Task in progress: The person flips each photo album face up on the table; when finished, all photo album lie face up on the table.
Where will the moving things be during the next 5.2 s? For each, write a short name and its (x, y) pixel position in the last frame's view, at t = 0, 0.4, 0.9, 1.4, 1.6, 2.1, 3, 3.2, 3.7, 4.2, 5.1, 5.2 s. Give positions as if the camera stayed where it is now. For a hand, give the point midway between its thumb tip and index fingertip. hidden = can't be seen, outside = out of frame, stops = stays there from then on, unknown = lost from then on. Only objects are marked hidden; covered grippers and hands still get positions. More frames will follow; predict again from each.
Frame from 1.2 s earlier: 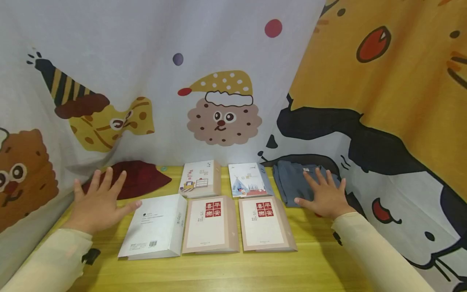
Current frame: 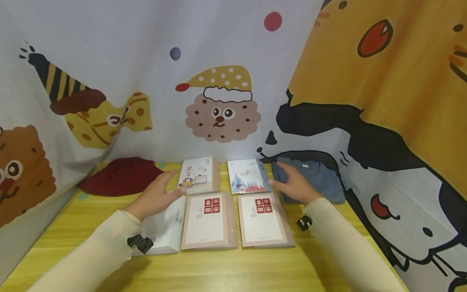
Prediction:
left hand: (182, 180) (210, 175) (228, 173) (234, 175) (233, 176) (232, 177) (233, 175) stops
right hand: (275, 172) (266, 173) (261, 175) (256, 178) stops

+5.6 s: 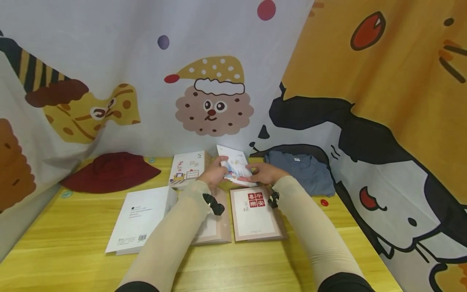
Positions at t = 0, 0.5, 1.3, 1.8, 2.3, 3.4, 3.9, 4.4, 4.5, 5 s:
white photo album with blue tent illustration: (236, 165) (238, 161) (246, 162) (246, 167) (241, 170) stops
left hand: (229, 165) (231, 154) (229, 164) (229, 168) (227, 169) (184, 159) (171, 166) (175, 168) stops
right hand: (248, 173) (237, 164) (256, 156) (257, 169) (255, 173) (219, 166) (202, 169) (200, 171) stops

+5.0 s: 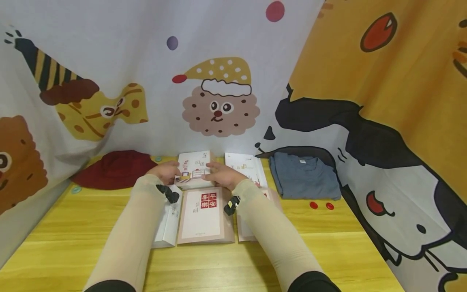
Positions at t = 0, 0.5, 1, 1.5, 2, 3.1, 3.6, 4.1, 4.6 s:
left hand: (180, 168) (180, 166) (184, 158) (190, 151) (197, 159) (178, 165) (158, 176) (136, 194) (123, 210)
right hand: (204, 171) (204, 171) (205, 172) (200, 165) (212, 159) (208, 169) (196, 179) (174, 207) (164, 219)

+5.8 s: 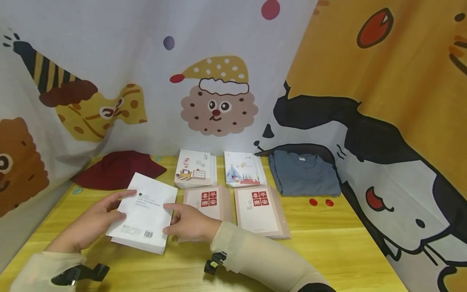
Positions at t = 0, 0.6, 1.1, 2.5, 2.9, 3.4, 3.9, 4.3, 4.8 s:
white photo album with black lettering: (144, 213) (152, 210) (158, 215) (145, 215) stops
left hand: (133, 204) (139, 194) (151, 202) (132, 200) (138, 198) (173, 202) (188, 208) (191, 209) (192, 210)
right hand: (163, 219) (160, 212) (167, 197) (163, 210) (173, 201) (206, 192) (218, 207) stops

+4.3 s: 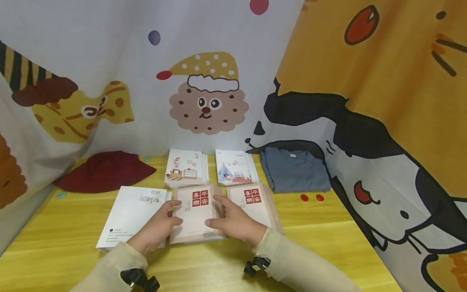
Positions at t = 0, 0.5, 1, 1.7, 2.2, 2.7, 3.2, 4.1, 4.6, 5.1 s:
left hand: (182, 210) (183, 211) (183, 210) (183, 195) (193, 195) (187, 202) (182, 201) (216, 201) (235, 207) (238, 209)
right hand: (210, 208) (210, 209) (210, 209) (206, 209) (209, 196) (219, 201) (213, 201) (261, 194) (265, 202) (264, 201)

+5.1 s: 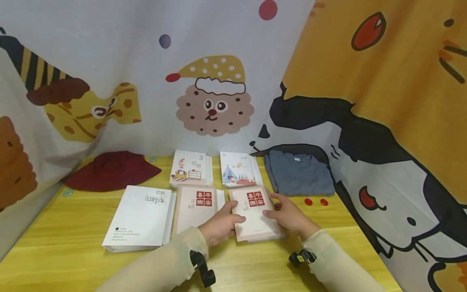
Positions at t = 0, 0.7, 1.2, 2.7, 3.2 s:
beige photo album with red characters: (255, 213) (253, 212) (255, 212) (264, 208) (264, 212)
left hand: (242, 211) (243, 210) (246, 208) (256, 209) (247, 208)
right hand: (268, 204) (268, 205) (265, 207) (272, 194) (274, 207)

